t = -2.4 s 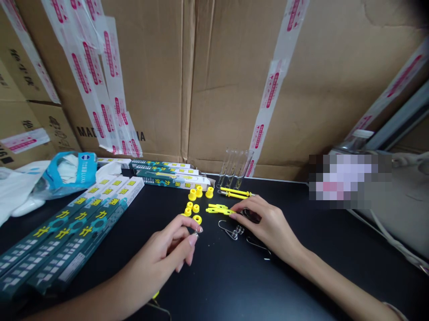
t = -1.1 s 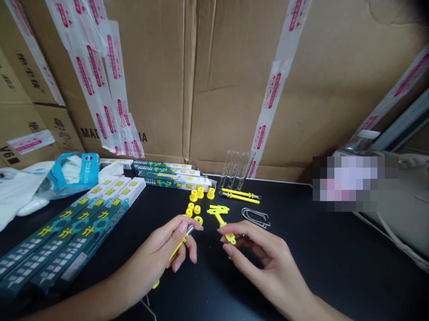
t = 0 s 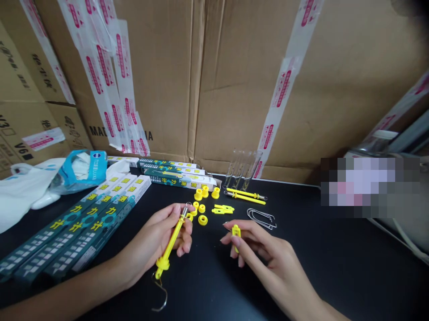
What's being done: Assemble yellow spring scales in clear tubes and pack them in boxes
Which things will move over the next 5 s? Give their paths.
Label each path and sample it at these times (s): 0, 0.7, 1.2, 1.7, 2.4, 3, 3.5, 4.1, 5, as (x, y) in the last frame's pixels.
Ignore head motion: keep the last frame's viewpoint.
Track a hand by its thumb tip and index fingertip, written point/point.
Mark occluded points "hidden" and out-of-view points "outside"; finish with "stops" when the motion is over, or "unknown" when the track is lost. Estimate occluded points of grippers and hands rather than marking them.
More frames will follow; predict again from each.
yellow rod with spring and hook: (172, 243) (182, 251) (183, 240) (178, 248) (180, 250) (181, 251) (185, 251) (192, 251) (187, 252)
flat yellow slotted connector: (237, 237) (226, 257) (234, 262) (233, 266) (227, 256) (230, 261) (217, 255) (213, 251) (222, 261)
left hand: (191, 203)/(192, 212) (208, 241)/(206, 237) (206, 237)/(204, 237) (200, 238)/(204, 239) (200, 241)/(206, 241) (197, 239)/(203, 243) (197, 242)/(204, 249) (202, 242)/(205, 252) (205, 246)/(205, 248)
right hand: (233, 238)/(224, 230) (222, 247)/(202, 236) (229, 254)/(206, 231) (226, 254)/(203, 236) (219, 246)/(203, 239) (221, 252)/(204, 241) (210, 252)/(218, 264) (203, 253)/(216, 266) (210, 247)/(200, 246)

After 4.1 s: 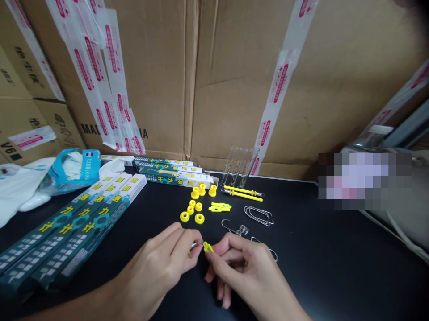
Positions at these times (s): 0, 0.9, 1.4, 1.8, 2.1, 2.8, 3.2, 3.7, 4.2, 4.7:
yellow rod with spring and hook: (188, 251) (183, 253) (183, 246) (188, 240) (188, 240) (181, 246) (176, 249) (169, 260) stops
flat yellow slotted connector: (210, 250) (219, 261) (222, 258) (223, 257) (224, 257) (223, 261) (224, 260) (227, 259) (225, 260) (224, 265)
left hand: (198, 241)/(201, 251) (201, 245)/(201, 248) (203, 245)/(202, 240) (202, 243)/(203, 237) (201, 243)/(203, 236) (199, 238)/(199, 242) (199, 239)/(200, 226) (207, 239)/(202, 223) (207, 236)/(196, 226) (176, 199)/(176, 225)
right hand: (199, 252)/(212, 265) (206, 247)/(197, 246) (211, 243)/(198, 237) (213, 243)/(199, 232) (214, 244)/(198, 231) (214, 247)/(198, 235) (213, 245)/(198, 234) (216, 245)/(200, 230) (215, 245)/(199, 230) (213, 252)/(197, 232)

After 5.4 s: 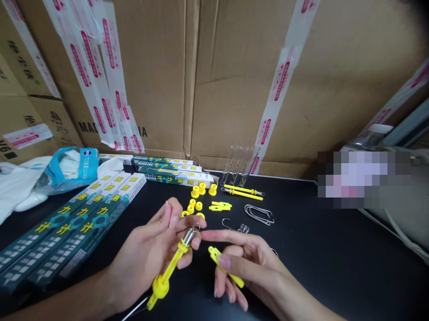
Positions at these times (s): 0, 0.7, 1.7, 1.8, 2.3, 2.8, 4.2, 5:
yellow rod with spring and hook: (172, 265) (176, 261) (176, 241) (176, 242) (177, 249) (183, 250) (191, 249) (178, 246)
flat yellow slotted connector: (226, 267) (223, 269) (226, 269) (223, 270) (215, 248) (215, 247) (212, 245) (211, 240)
left hand: (181, 203)/(175, 223) (206, 236)/(200, 224) (199, 232)/(199, 231) (199, 231)/(199, 232) (197, 236)/(199, 238) (199, 241)/(203, 244) (195, 240)/(206, 248) (198, 241)/(200, 238)
right hand: (215, 252)/(198, 236) (212, 256)/(195, 236) (215, 255)/(197, 230) (215, 255)/(196, 230) (210, 245)/(218, 259) (205, 252)/(220, 265) (207, 248)/(216, 264) (207, 242)/(210, 252)

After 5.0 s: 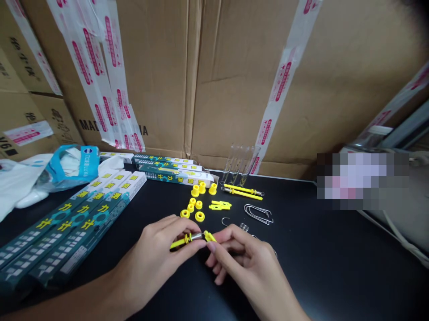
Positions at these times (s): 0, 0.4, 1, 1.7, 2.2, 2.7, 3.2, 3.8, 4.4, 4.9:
yellow rod with spring and hook: (178, 243) (188, 247) (191, 251) (199, 242) (198, 246) (212, 228) (198, 238) (186, 251) (183, 257) (180, 261)
flat yellow slotted connector: (210, 238) (211, 244) (213, 247) (245, 223) (246, 211) (259, 197) (241, 217) (225, 235) (220, 239) (206, 228)
left hand: (198, 239)/(200, 236) (199, 237)/(196, 263) (201, 230)/(189, 263) (206, 230)/(207, 254) (210, 238)/(209, 256) (208, 258)/(206, 232) (210, 247)/(209, 225) (212, 237)/(210, 248) (217, 244)/(217, 255) (213, 235)/(207, 248)
right hand: (207, 240)/(210, 250) (210, 255)/(206, 257) (222, 253)/(212, 263) (236, 221)/(236, 225) (246, 208)/(237, 202) (260, 192)/(254, 191) (238, 217)/(234, 215) (221, 240)/(224, 232) (214, 245)/(217, 235) (246, 231)/(247, 219)

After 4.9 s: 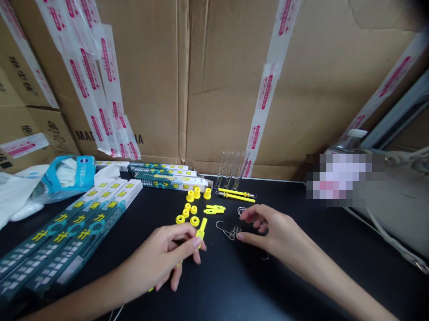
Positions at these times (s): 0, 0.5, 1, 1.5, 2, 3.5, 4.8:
flat yellow slotted connector: (200, 232) (202, 236) (202, 237) (202, 240) (204, 241) (207, 252) (211, 244)
left hand: (206, 238)/(202, 252) (207, 245)/(202, 259) (206, 246)/(203, 259) (206, 247)/(203, 262) (205, 249)/(202, 264) (207, 262)/(202, 276) (209, 251)/(204, 267)
right hand: (240, 233)/(240, 221) (240, 233)/(239, 231) (238, 232)/(232, 221) (231, 229)/(229, 228) (231, 228)/(226, 225) (211, 248)/(206, 243) (212, 249)/(211, 222)

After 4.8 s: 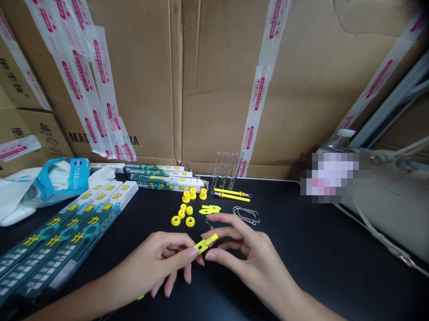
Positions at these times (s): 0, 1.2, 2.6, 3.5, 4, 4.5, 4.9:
yellow rod with spring and hook: (168, 272) (162, 271) (179, 254) (176, 249) (184, 256) (185, 254) (217, 219)
flat yellow slotted connector: (205, 243) (201, 236) (217, 225) (225, 224) (235, 228) (237, 217) (264, 196)
clear plastic tube: (235, 171) (249, 197) (244, 212) (234, 218) (228, 232) (227, 221) (259, 199)
left hand: (204, 251)/(199, 266) (200, 242)/(197, 259) (203, 261)/(195, 238) (178, 210)/(182, 244) (180, 218)/(194, 238) (176, 215)/(193, 232) (196, 233)/(198, 240)
right hand: (206, 248)/(206, 222) (232, 207)/(223, 207) (223, 220)/(215, 216) (214, 232)/(205, 225) (198, 253)/(185, 241) (207, 240)/(196, 229) (237, 208)/(228, 201)

